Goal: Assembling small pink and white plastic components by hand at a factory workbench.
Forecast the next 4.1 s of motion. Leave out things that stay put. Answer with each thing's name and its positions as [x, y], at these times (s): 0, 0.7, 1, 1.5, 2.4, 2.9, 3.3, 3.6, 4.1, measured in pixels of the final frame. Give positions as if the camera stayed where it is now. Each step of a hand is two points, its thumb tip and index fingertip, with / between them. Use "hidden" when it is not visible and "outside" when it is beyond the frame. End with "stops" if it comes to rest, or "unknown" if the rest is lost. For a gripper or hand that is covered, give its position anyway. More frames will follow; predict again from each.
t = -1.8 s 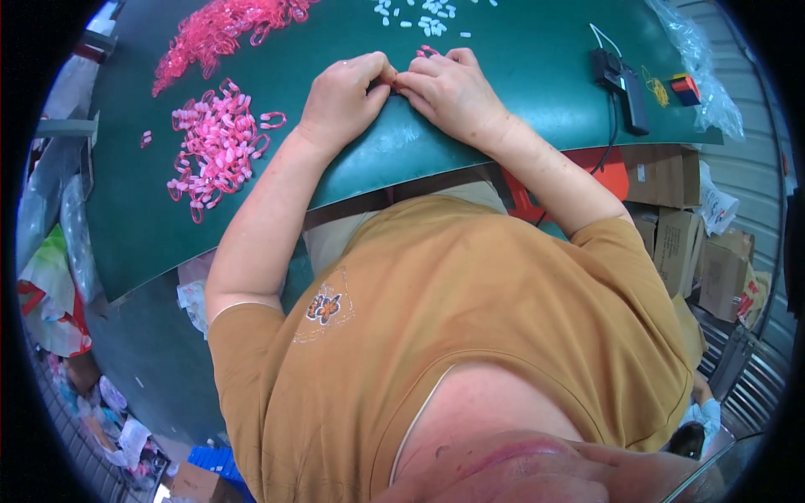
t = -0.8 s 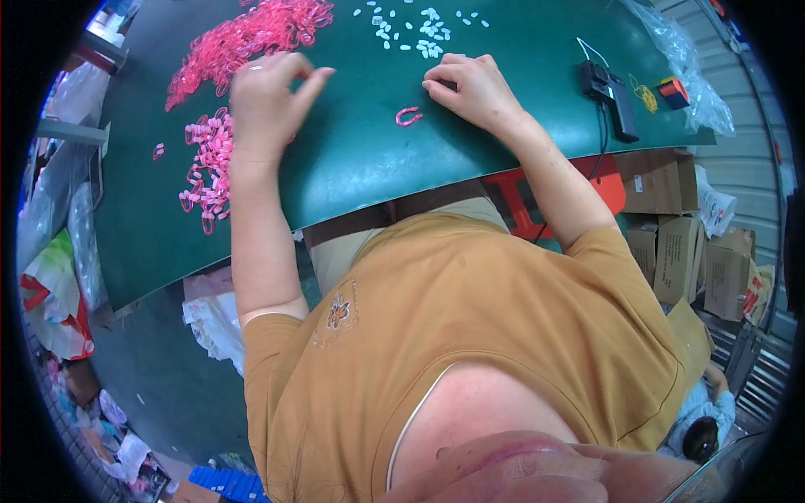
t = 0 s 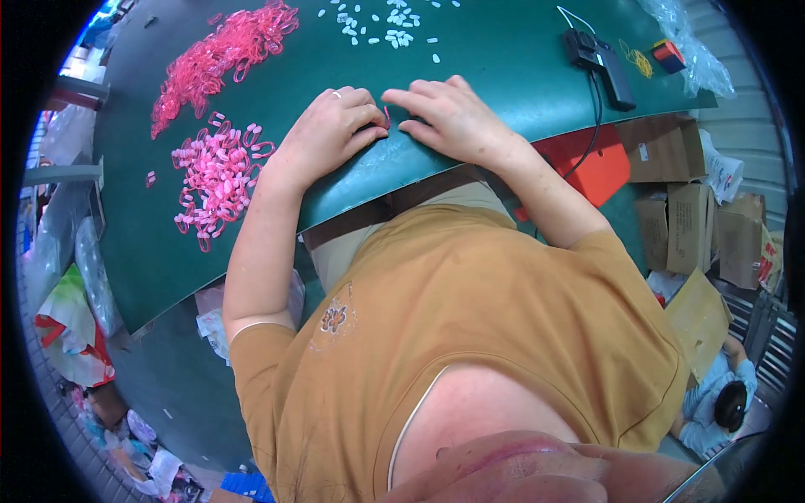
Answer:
pink plastic loop: [386, 117] [377, 109] [370, 109] stops
small white plastic piece: [435, 58] [435, 58] [435, 58] [436, 60] [425, 69] [419, 75] [408, 77] [396, 79] [369, 91]
left hand: [380, 137]/[377, 127] [372, 118]/[377, 103] [363, 105]/[370, 94] [356, 107]/[361, 100] stops
right hand: [406, 123]/[391, 100] [389, 107]/[389, 97] [396, 94]/[398, 85] [440, 55]/[434, 52] [416, 84]/[411, 78] [426, 75]/[417, 66] [422, 74]/[418, 65] [402, 78]/[395, 73] [375, 96]/[364, 86]

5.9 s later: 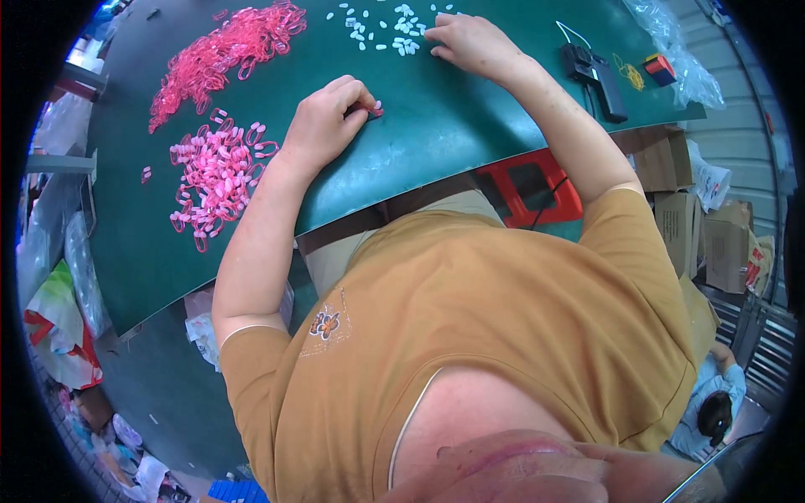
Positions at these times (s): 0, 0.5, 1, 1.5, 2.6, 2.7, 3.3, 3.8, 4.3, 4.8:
pink plastic loop: [377, 111] [379, 109] [378, 111] [379, 108] [257, 126] [261, 132] [261, 132] hidden hidden hidden
pink plastic loop: hidden hidden hidden hidden hidden hidden [302, 52] [355, 90] [349, 87] [344, 87]
left hand: [365, 109]/[366, 106] [368, 107]/[368, 102] [368, 108]/[365, 103] [368, 109]/[366, 103] [367, 110]/[365, 84] [369, 111]/[373, 92] [359, 89]/[359, 82] [347, 85]/[349, 75] [342, 83]/[342, 76] [336, 82]/[339, 75]
right hand: [432, 49]/[431, 43] [386, 97]/[378, 94] [386, 112]/[382, 106] [394, 106]/[385, 104] [262, 122]/[252, 114] [242, 109]/[233, 102] [306, 49]/[302, 46] [375, 87]/[369, 80] [364, 45]/[368, 39] [368, 72]/[363, 69]

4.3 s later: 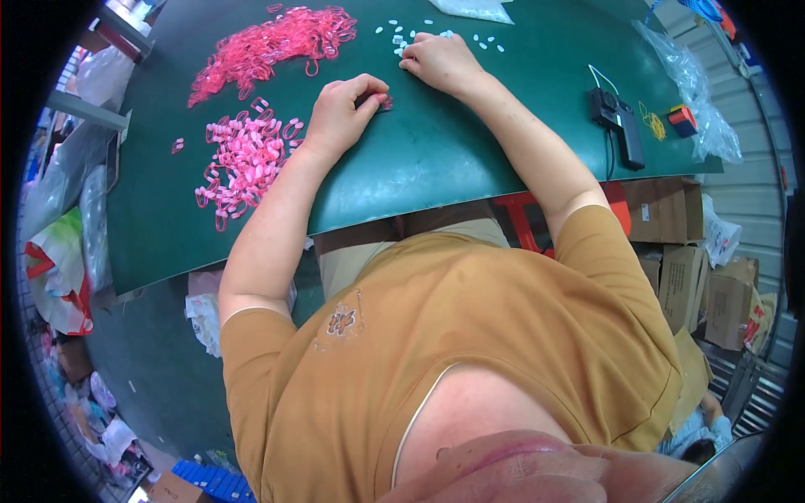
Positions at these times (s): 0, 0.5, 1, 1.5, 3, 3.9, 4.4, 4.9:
small white plastic piece: hidden hidden [403, 96] hidden [385, 91] [384, 95] hidden hidden
right hand: [405, 63]/[409, 58] [405, 90]/[401, 86] [420, 82]/[417, 77] [404, 93]/[407, 88] [389, 88]/[388, 82] [394, 88]/[389, 82] [384, 96]/[383, 90] [392, 87]/[391, 85]

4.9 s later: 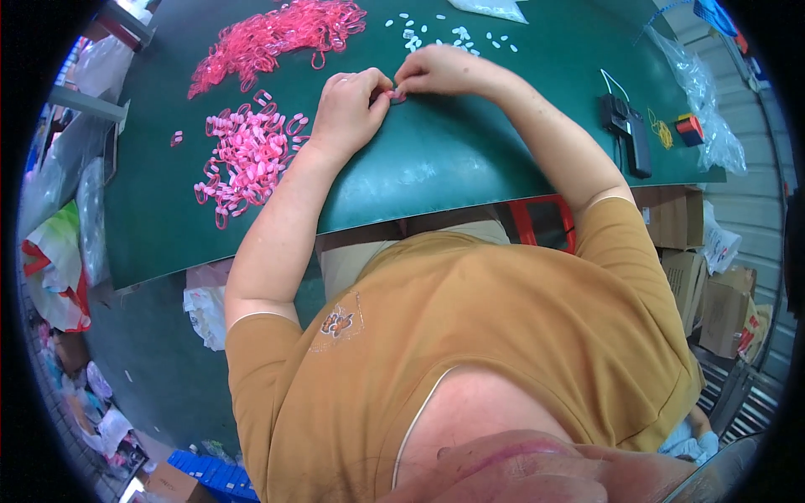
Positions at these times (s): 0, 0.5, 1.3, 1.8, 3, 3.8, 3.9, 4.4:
right hand: [404, 82]/[403, 79] [395, 23]/[395, 20] [399, 41]/[400, 35] [417, 90]/[410, 89] [403, 90]/[398, 85] [400, 101]/[395, 95] stops

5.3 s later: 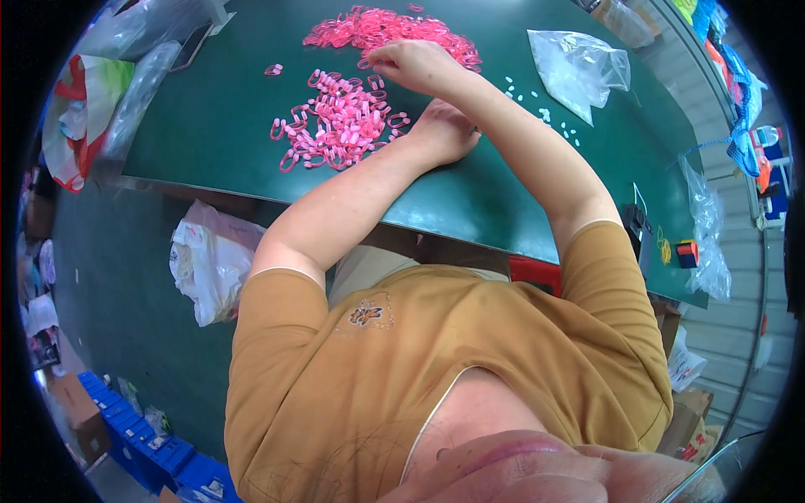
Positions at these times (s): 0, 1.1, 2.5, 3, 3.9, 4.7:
left hand: [479, 130]/[481, 109] [483, 145]/[490, 139] [476, 140]/[478, 136] stops
right hand: [374, 77]/[369, 67] [491, 161]/[489, 153] [504, 135]/[508, 135] [495, 138]/[495, 134] stops

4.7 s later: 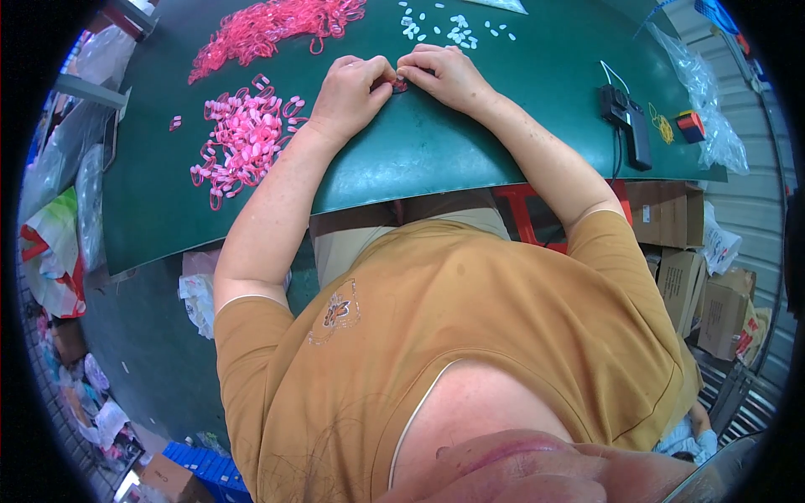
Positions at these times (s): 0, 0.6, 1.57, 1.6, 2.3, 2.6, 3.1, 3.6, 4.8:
right hand: [402, 71]/[402, 66] [404, 78]/[403, 76] [402, 80]/[401, 79] [402, 80]/[401, 80] [450, 59]/[449, 54] [490, 48]/[486, 43] [458, 60]/[460, 54] [435, 81]/[439, 77] [396, 90]/[403, 86]

